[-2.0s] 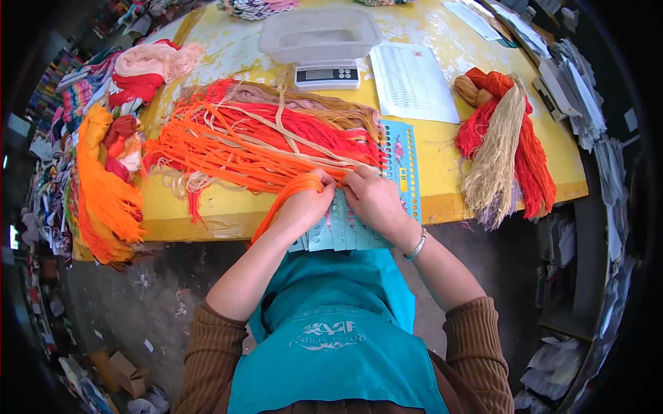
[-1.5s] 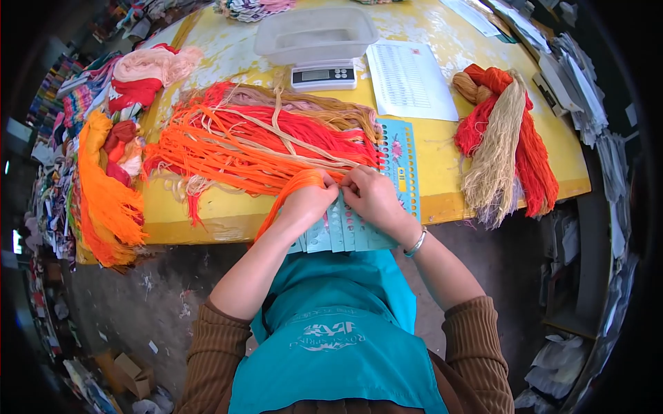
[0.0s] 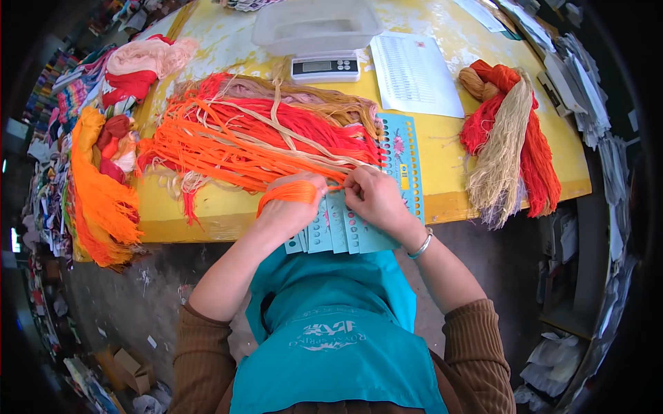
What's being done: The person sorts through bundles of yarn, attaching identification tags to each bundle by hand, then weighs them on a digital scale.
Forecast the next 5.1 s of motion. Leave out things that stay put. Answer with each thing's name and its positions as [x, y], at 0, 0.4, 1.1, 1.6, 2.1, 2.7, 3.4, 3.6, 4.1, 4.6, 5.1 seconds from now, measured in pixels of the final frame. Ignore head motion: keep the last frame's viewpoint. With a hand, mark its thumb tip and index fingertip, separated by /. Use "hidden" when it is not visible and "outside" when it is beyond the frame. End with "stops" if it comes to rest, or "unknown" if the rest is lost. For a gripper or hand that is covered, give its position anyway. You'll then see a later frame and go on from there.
bright orange yarn bundle: [288, 193] [254, 179] [268, 236] [271, 227] [265, 221] [266, 220] [271, 229] [278, 225] [272, 223] [269, 223] [259, 240]
left hand: [324, 190]/[319, 190] [277, 170]/[279, 165] [256, 211]/[291, 192] [266, 221]/[292, 201] [286, 228]/[288, 197] [286, 226]/[289, 200] [266, 214]/[298, 201] [277, 218]/[304, 202] [286, 225]/[291, 202] [288, 226]/[288, 202] [267, 248]/[274, 239]
right hand: [351, 192]/[353, 187] [352, 191]/[351, 184] [296, 227]/[296, 223] [306, 224]/[305, 225] [304, 224]/[303, 225] [301, 228]/[303, 227] [306, 217]/[304, 223] [295, 225]/[296, 227] [301, 226]/[304, 229] [303, 227]/[306, 230] [305, 235]/[307, 238]

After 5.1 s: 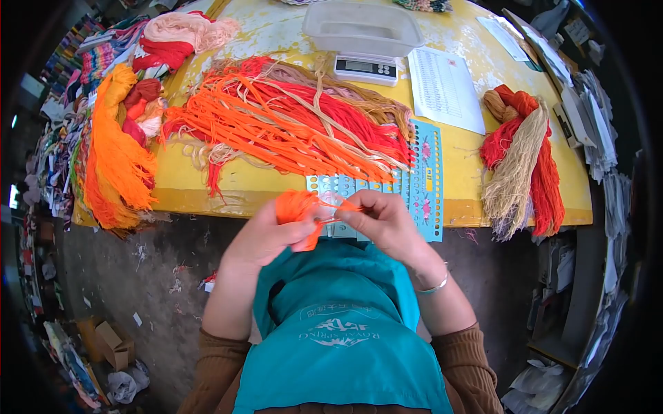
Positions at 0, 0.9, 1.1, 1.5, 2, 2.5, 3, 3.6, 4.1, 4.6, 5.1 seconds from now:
bright orange yarn bundle: [298, 212] [144, 252] [156, 212] [339, 193] [334, 197] [336, 202] [337, 200] [338, 181] [340, 193] [345, 206] [214, 164]
thin orange yarn strand bunch: [342, 208] [532, 176] [481, 170] [485, 186] [475, 189] [479, 190] [478, 191] [477, 192] [478, 191] [391, 177] [307, 151]
left hand: [306, 220]/[313, 213] [98, 220]/[101, 223] [198, 174]/[209, 158] [411, 183]/[409, 185] [400, 172]/[403, 178] [408, 195]/[405, 186] [407, 187]/[407, 182] [385, 178]/[384, 180] [405, 180]/[407, 188] [367, 154]/[354, 163] [207, 80]/[207, 90]
right hand: [346, 211]/[346, 216] [612, 123]/[609, 113] [512, 145]/[510, 124] [418, 199]/[410, 164] [419, 177]/[418, 175] [425, 177]/[424, 175] [420, 185]/[418, 182] [411, 188]/[413, 182] [409, 175]/[413, 177] [410, 183]/[415, 173] [413, 190]/[414, 173]

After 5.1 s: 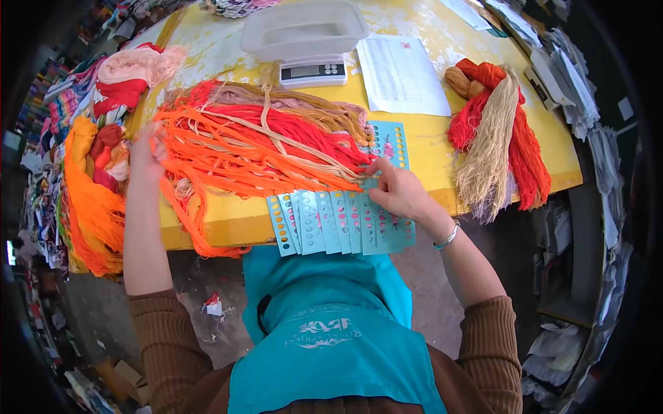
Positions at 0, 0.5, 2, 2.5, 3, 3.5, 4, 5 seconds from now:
bright orange yarn bundle: [178, 202] [280, 211] [281, 210] [273, 211] [282, 223] [284, 217] [280, 210] [224, 234]
left hand: [155, 122]/[157, 132] [271, 180]/[310, 166] [291, 220]/[301, 188] [281, 221]/[303, 199] [276, 204]/[302, 200] [283, 203]/[302, 188] [295, 211]/[301, 187] [160, 215]/[159, 231]
right hand: [376, 192]/[374, 175] [312, 202]/[310, 193] [315, 212]/[318, 211] [313, 212]/[315, 212] [334, 188]/[326, 200] [309, 206]/[313, 211] [310, 208]/[316, 212] [387, 161]/[371, 175]

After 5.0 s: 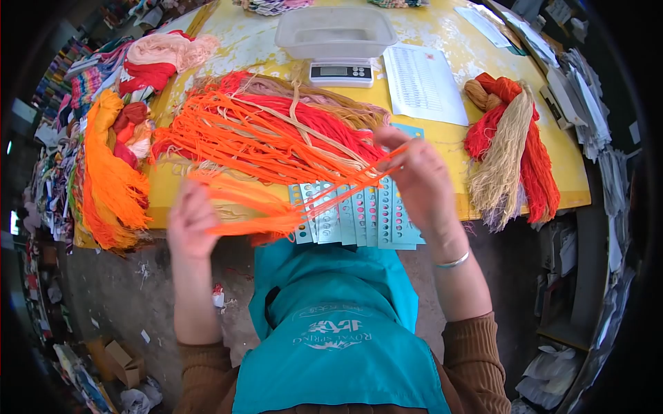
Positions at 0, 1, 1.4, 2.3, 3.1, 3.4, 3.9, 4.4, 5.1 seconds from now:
bright orange yarn bundle: [247, 212] [158, 226] [327, 200] [324, 207] [330, 184] [330, 197] [329, 213] [340, 209] [359, 197]
thin orange yarn strand bunch: [357, 181] [483, 166] [501, 186] [494, 186] [495, 186] [495, 186] [496, 186] [500, 187] [494, 186]
teal perforated thread card: [406, 191] [406, 191] [406, 191] [413, 185] [413, 185] [413, 185] [418, 185] [421, 182] [414, 185]
left hand: [184, 187]/[182, 201] [207, 182]/[221, 164] [409, 190]/[407, 191] [398, 180]/[398, 178] [382, 179]/[380, 185] [390, 185]/[390, 183] [397, 183]/[398, 185] [403, 167]/[406, 178] [384, 174]/[385, 179]
right hand: [412, 150]/[398, 161] [508, 134]/[505, 112] [412, 203]/[405, 165] [412, 181]/[413, 179] [404, 187]/[406, 183] [405, 186]/[406, 183] [411, 179]/[408, 175] [418, 176]/[415, 173] [400, 183]/[401, 179]

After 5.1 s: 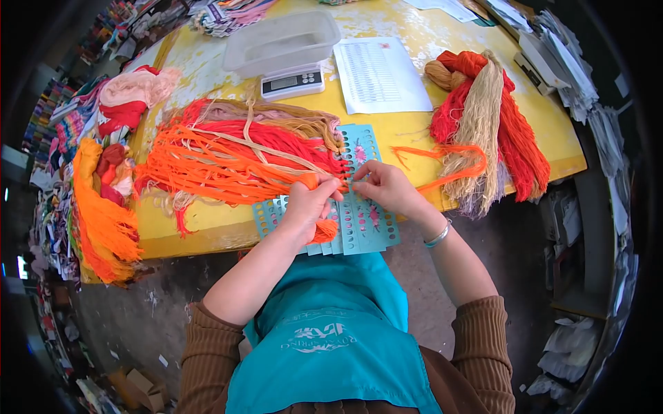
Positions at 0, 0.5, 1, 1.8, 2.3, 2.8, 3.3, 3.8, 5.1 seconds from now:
bright orange yarn bundle: [314, 207] [295, 207] [263, 231] [127, 200] [164, 279] [153, 296] [168, 284] [154, 288] [202, 248]
large light-orange yarn skein: [103, 218] [103, 218] [103, 218] [103, 218] [103, 218] [103, 218] [103, 218] [103, 218] [96, 200]
thin orange yarn strand bunch: [461, 172] [459, 172] [303, 191] hidden hidden hidden hidden hidden hidden
left hand: [336, 181]/[339, 185] [359, 181]/[359, 195] [241, 178]/[232, 197] [118, 196]/[119, 171] [161, 312]/[160, 299] [124, 312]/[132, 309] [167, 293]/[162, 285] [102, 319]/[106, 314] [59, 191]/[62, 187]
right hand: [357, 186]/[358, 181] [354, 176]/[360, 177] [359, 186]/[363, 177] [309, 188]/[308, 173] [152, 275]/[152, 274] [170, 291]/[157, 278] [181, 301]/[182, 298] [197, 276]/[192, 264] [186, 246]/[184, 238]

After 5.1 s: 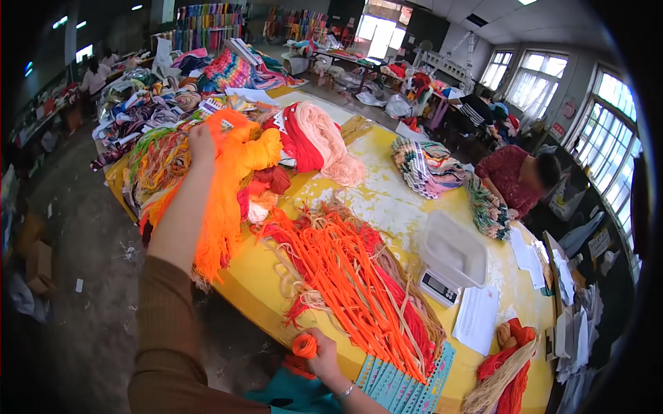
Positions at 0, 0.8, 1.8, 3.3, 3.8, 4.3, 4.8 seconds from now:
bright orange yarn bundle: [304, 350] [328, 379] hidden [515, 347] stops
large light-orange yarn skein: [220, 181] [205, 206] [205, 206] [206, 191] [249, 325] [299, 361] [306, 360]
left hand: [206, 123]/[211, 124] [305, 395]/[306, 391] outside [185, 145]/[192, 141] [215, 364]/[234, 338] [301, 394]/[305, 372] [299, 367]/[315, 350]
right hand: [301, 343]/[302, 335] [307, 387]/[296, 376] unknown

